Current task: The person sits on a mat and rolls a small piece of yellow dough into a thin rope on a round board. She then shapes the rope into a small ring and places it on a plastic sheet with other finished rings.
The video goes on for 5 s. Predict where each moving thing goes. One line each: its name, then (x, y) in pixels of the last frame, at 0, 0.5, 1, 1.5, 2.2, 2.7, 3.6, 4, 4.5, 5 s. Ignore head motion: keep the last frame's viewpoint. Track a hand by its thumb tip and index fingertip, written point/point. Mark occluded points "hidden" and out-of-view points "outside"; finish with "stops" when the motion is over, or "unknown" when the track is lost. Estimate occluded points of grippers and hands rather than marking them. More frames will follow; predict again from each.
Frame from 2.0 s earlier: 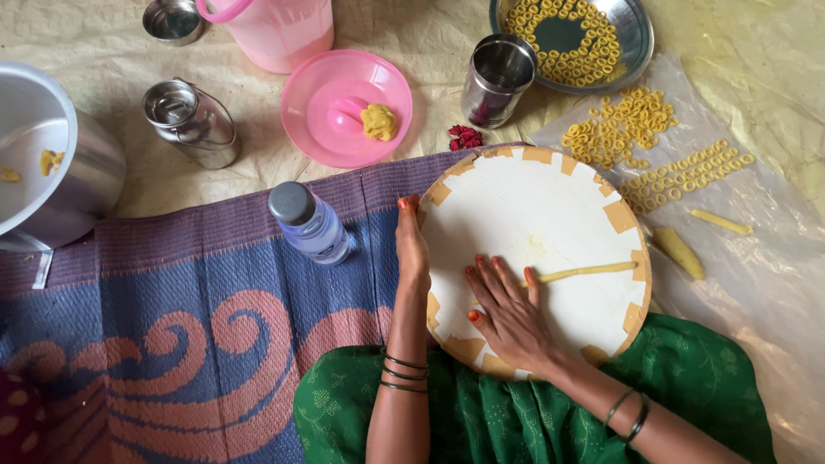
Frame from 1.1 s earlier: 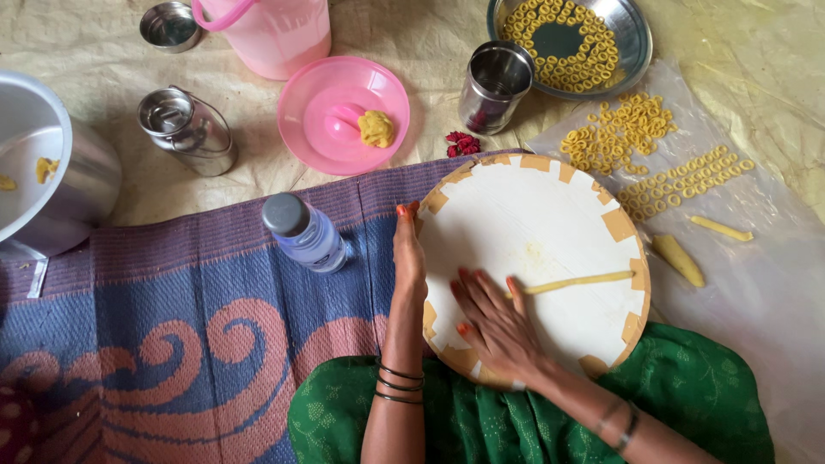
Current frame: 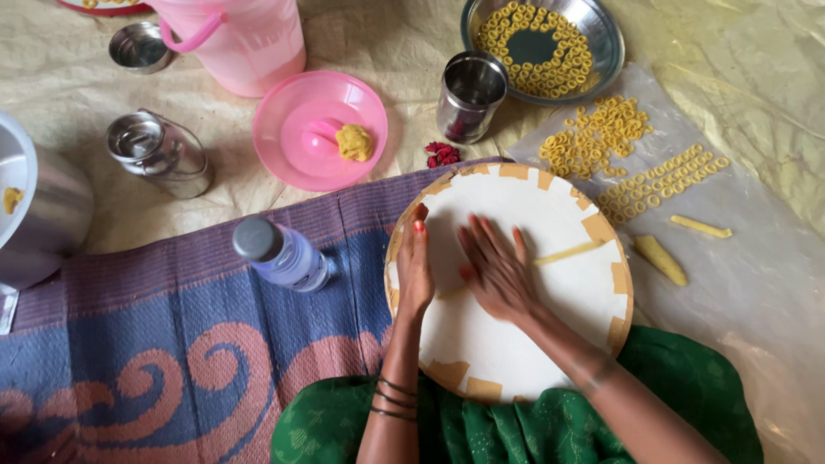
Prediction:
yellow dough rope: (528, 263) (512, 268) (513, 263) (520, 259) (508, 238) (512, 264) (515, 269) (505, 265) (523, 251) (525, 245)
left hand: (418, 223)/(418, 207) (415, 222)/(421, 207) (410, 223)/(420, 209) (406, 219)/(419, 208) (406, 219)/(419, 207) (470, 243)/(430, 212) (491, 320)/(468, 220) (493, 310)/(470, 228) (534, 256)/(530, 245) (534, 252)/(529, 247)
right hand: (463, 268)/(463, 227) (511, 234)/(510, 197) (509, 225)/(511, 190) (470, 258)/(467, 218) (454, 201)/(461, 166) (529, 260)/(549, 231) (541, 285)/(549, 253) (530, 271)/(523, 251) (536, 256)/(533, 243) (539, 248)/(538, 238)

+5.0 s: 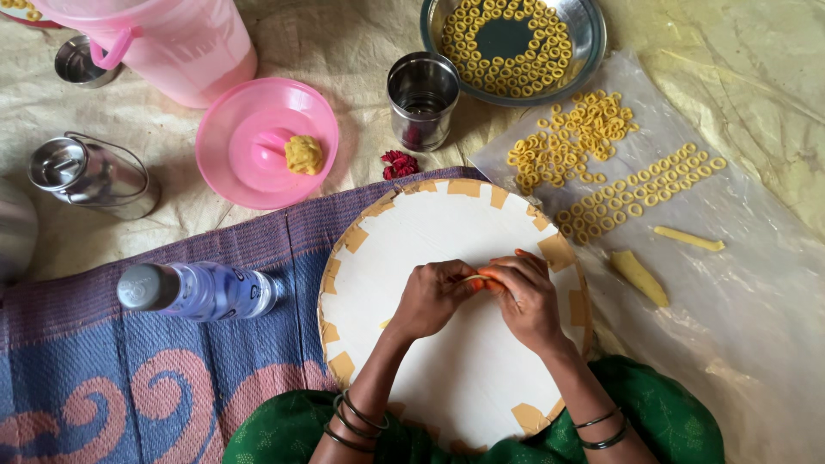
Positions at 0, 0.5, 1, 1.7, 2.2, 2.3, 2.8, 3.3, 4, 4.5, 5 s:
yellow dough rope: (472, 277) (438, 300) (442, 288) (417, 294) (443, 325) (453, 335) (433, 261) (454, 323) (486, 294) (480, 274) (487, 312)
short yellow dough strip: hidden (612, 244) (674, 260) (594, 309) stops
left hand: (480, 286)/(477, 278) (481, 277)/(475, 269) (461, 278)/(460, 254) (344, 220)/(360, 209) (344, 221)/(362, 209) (345, 221)/(363, 210) (341, 219)/(365, 208) (342, 221)/(366, 209) (338, 220)/(360, 207) (335, 221)/(359, 207) (331, 218)/(356, 205)
right hand: (488, 280)/(485, 270) (637, 227)/(650, 207) (718, 248)/(718, 245) (411, 245)/(422, 199) (454, 311)/(458, 262) (464, 336)/(477, 283) (431, 199)/(449, 158) (463, 320)/(476, 269) (411, 306)/(407, 260) (397, 249)/(409, 206) (406, 351)/(402, 303)

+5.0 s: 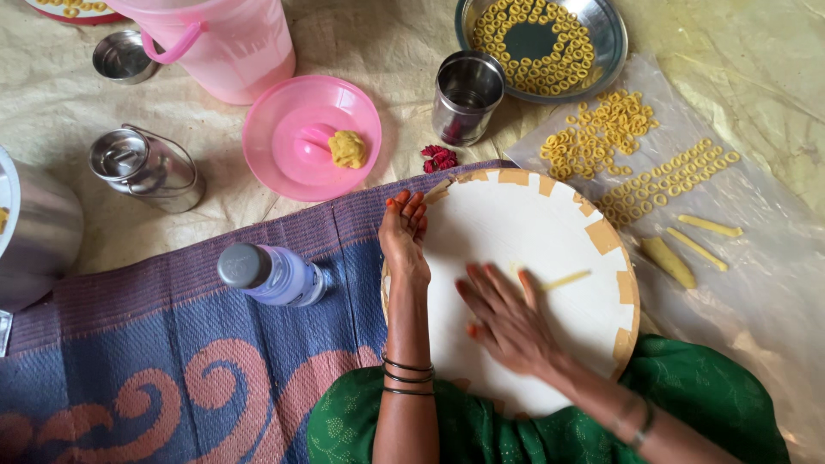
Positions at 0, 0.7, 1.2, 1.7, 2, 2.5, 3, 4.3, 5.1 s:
yellow dough rope: (547, 286) (532, 271) (526, 248) (534, 290) (511, 250) (533, 293) (504, 245) (533, 276) (521, 250)
right hand: (467, 327)/(462, 281) (443, 292)/(440, 247) (433, 229)/(435, 190) (502, 306)/(505, 258) (468, 224)/(478, 183) (508, 313)/(516, 261) (472, 199)/(478, 163) (543, 262)/(544, 217) (521, 214)/(523, 174)

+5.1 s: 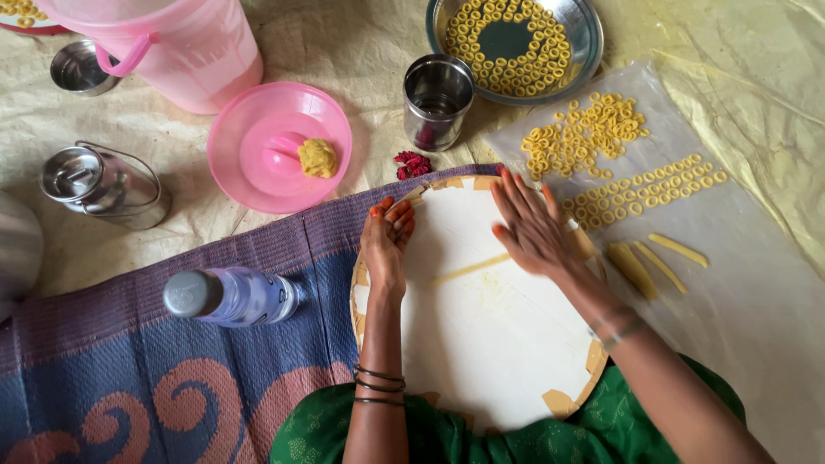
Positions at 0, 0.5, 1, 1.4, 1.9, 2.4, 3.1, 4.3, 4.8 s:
yellow dough rope: (498, 259) (500, 283) (499, 273) (513, 291) (499, 276) (496, 270) (513, 297) (494, 255) (512, 301)
left hand: (372, 209)/(391, 199) (372, 208)/(390, 199) (372, 207)/(392, 199) (374, 207)/(393, 197) (373, 208)/(394, 198) (375, 210)/(395, 199) (361, 210)/(386, 197) (349, 214)/(374, 198) (345, 213)/(371, 199)
right hand: (496, 223)/(498, 181) (496, 255)/(495, 211) (492, 238)/(490, 198) (473, 282)/(470, 239) (455, 249)/(456, 207) (447, 231)/(454, 189) (462, 300)/(463, 255) (414, 214)/(420, 173) (428, 339)/(422, 292)

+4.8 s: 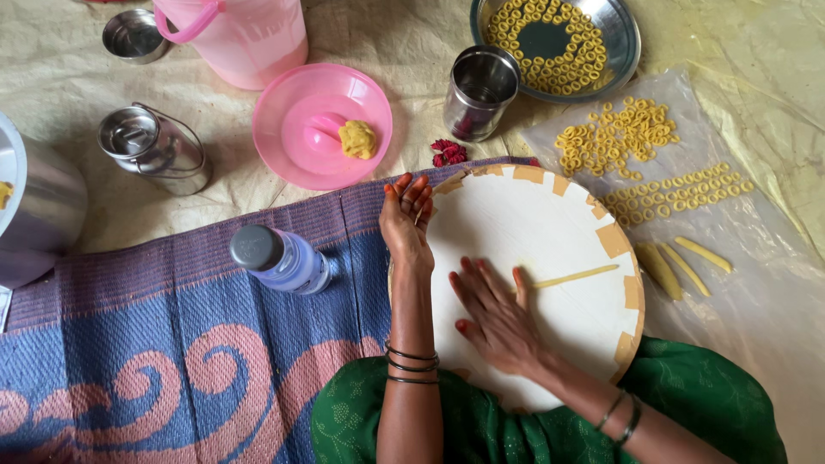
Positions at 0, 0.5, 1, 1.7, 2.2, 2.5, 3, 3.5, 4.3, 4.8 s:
yellow dough rope: (544, 284) (519, 236) (540, 290) (534, 250) (524, 267) (513, 238) (534, 294) (508, 239) (518, 256) (515, 237)
left hand: (385, 188)/(409, 177) (374, 190)/(395, 178) (376, 189)/(396, 178) (380, 189)/(401, 178) (395, 190)/(413, 183) (398, 188)/(415, 183) (396, 191)/(414, 187) (395, 190)/(412, 186) (396, 190)/(412, 185) (463, 263)/(452, 228)
right hand: (457, 317)/(455, 271) (425, 201)/(435, 160) (453, 332)/(448, 287) (465, 242)/(464, 201) (464, 273)/(461, 232) (461, 193)/(463, 154) (510, 310)/(516, 261) (488, 188)/(490, 153) (513, 225)/(512, 188) (590, 230)/(582, 207)

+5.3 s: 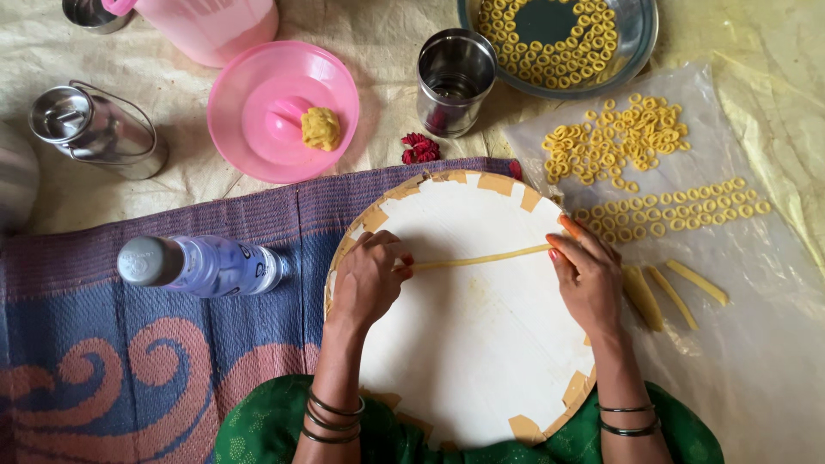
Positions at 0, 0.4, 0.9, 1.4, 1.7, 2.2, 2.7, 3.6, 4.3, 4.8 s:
yellow dough rope: (477, 260) (477, 254) (470, 265) (472, 251) (473, 285) (479, 249) (485, 302) (487, 296) (481, 274) (480, 268)
left hand: (409, 270)/(407, 262) (410, 269)/(406, 258) (387, 233)/(379, 203) (367, 198)/(378, 177) (370, 199)/(388, 177) (365, 195)/(389, 179) (369, 195)/(394, 179) (366, 193)/(391, 178) (371, 194)/(392, 176) (364, 218)/(356, 230)
right hand: (552, 253)/(550, 237) (553, 251)/(550, 239) (575, 233)/(580, 206) (487, 195)/(506, 152) (502, 264)/(517, 216) (493, 190)/(512, 146) (519, 297)/(530, 249) (518, 287)/(530, 239) (487, 223)/(493, 185) (606, 271)/(598, 287)

